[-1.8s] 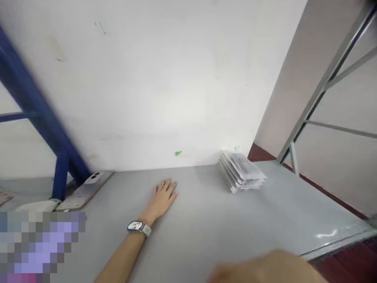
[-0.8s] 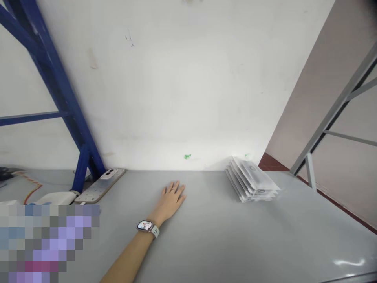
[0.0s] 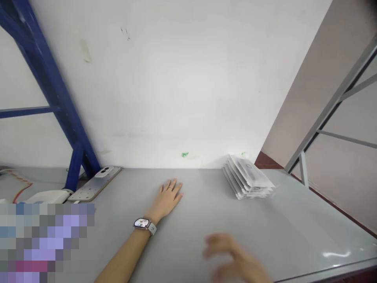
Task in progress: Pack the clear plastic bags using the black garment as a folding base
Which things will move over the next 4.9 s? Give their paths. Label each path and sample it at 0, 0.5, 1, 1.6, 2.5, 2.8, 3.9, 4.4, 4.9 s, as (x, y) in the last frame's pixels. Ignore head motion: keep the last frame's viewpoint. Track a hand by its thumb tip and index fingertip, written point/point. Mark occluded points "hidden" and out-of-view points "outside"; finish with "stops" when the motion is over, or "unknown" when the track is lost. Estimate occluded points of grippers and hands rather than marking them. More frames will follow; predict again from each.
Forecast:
frosted plastic bag with logo: (251, 171) (252, 171) (195, 187) (188, 185) (187, 186) (187, 186) (186, 185) (187, 185) (182, 182)
left hand: (181, 194)/(182, 184) (181, 193)/(181, 184) (180, 192)/(184, 175) (184, 185)/(184, 179) (185, 191)/(182, 179) (185, 191)/(181, 179) (179, 188)/(170, 177) (186, 193)/(184, 179) (180, 189)/(178, 176)

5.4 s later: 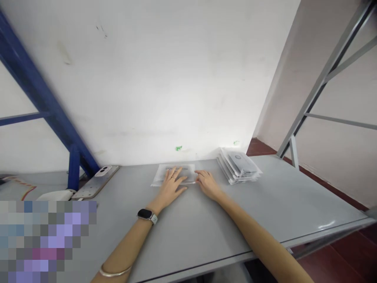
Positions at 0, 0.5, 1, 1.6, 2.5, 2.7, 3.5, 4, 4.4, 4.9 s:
left hand: (186, 187)/(187, 178) (188, 186)/(188, 187) stops
right hand: (198, 180)/(194, 182) (191, 187)/(188, 186) (192, 187)/(189, 187) (192, 187)/(190, 188) stops

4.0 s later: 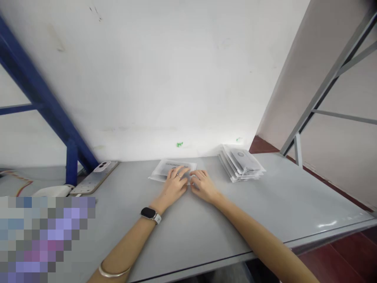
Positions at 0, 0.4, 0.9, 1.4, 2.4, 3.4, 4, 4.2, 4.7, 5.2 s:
frosted plastic bag with logo: (172, 171) (172, 172) (172, 171) (173, 172) (173, 171) (174, 172) (178, 170) (179, 169) (183, 168) (186, 167)
left hand: (185, 183)/(187, 185) (185, 183)/(187, 185) (185, 182)/(186, 184) (185, 182)/(187, 184) (185, 182)/(188, 183) (184, 181)/(188, 182) (181, 178)/(183, 180) (180, 177)/(182, 180) (177, 175)/(177, 180) (173, 175)/(174, 179)
right hand: (193, 184)/(191, 185) (193, 184)/(191, 187) (194, 184)/(192, 187) (194, 184)/(193, 187) (196, 183)/(194, 186) (197, 182)/(195, 185) (202, 179)/(199, 182) (204, 178)/(201, 181) (208, 176)/(205, 178) (210, 174)/(207, 176)

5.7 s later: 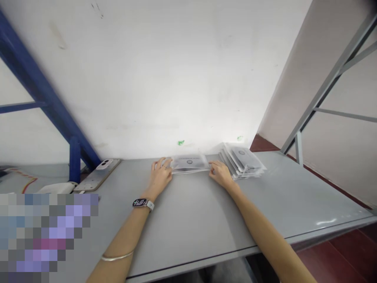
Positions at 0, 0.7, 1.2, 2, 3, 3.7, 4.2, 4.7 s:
frosted plastic bag with logo: (189, 164) (188, 163) (189, 167) (193, 174) (192, 175) (154, 173) hidden hidden
left hand: (170, 172)/(171, 175) (171, 172)/(173, 172) (182, 176)/(186, 178) (190, 189)/(194, 171) (190, 191)/(194, 175) (162, 190)/(158, 174) unknown
right hand: (214, 171)/(211, 173) (206, 175)/(200, 172) (202, 172)/(198, 168) (213, 176)/(201, 175) (216, 178)/(205, 179) (221, 169)/(212, 174) (208, 175)/(205, 174) (204, 175)/(203, 169)

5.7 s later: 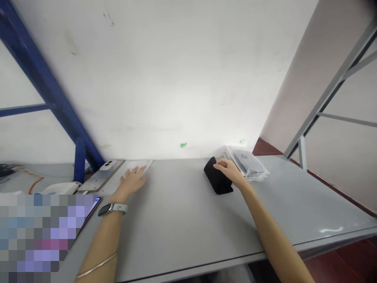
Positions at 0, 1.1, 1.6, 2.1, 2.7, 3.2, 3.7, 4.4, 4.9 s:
black garment: (218, 176) (198, 184) (183, 191) (184, 184) (187, 200) (187, 180) (187, 181) stops
left hand: (145, 178)/(145, 167) (147, 177)/(148, 167) (159, 180)/(155, 184) (154, 173)/(151, 175) (168, 191)/(167, 186) (178, 194)/(172, 173) (178, 194)/(174, 171) (180, 193)/(177, 175) (177, 180)/(174, 170)
right hand: (215, 165)/(216, 169) (185, 167)/(187, 168) (205, 169)/(198, 164) (220, 163)/(216, 165) (204, 183)/(203, 176) (196, 178)/(201, 167) (197, 175)/(202, 164) (199, 172)/(202, 163) (241, 160)/(235, 157)

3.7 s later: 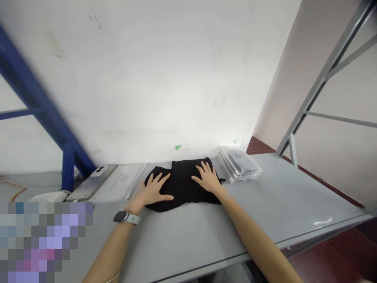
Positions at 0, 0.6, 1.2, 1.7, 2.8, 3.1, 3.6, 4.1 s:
frosted plastic bag with logo: (242, 160) (242, 160) (239, 159) (177, 169) (175, 170) (178, 167) (180, 169) (181, 171)
left hand: (174, 198)/(169, 174) (176, 196)/(172, 178) (172, 183)/(169, 173) (171, 179)/(153, 155) (177, 178)/(177, 181) (166, 174)/(166, 177) (167, 175)/(168, 179) (171, 179)/(170, 183)
right hand: (192, 177)/(197, 166) (195, 174)/(198, 164) (235, 160)/(230, 157) (189, 177)/(181, 170) (197, 177)/(194, 179) (207, 169)/(204, 172) (196, 179)/(192, 176) (191, 178)/(189, 180)

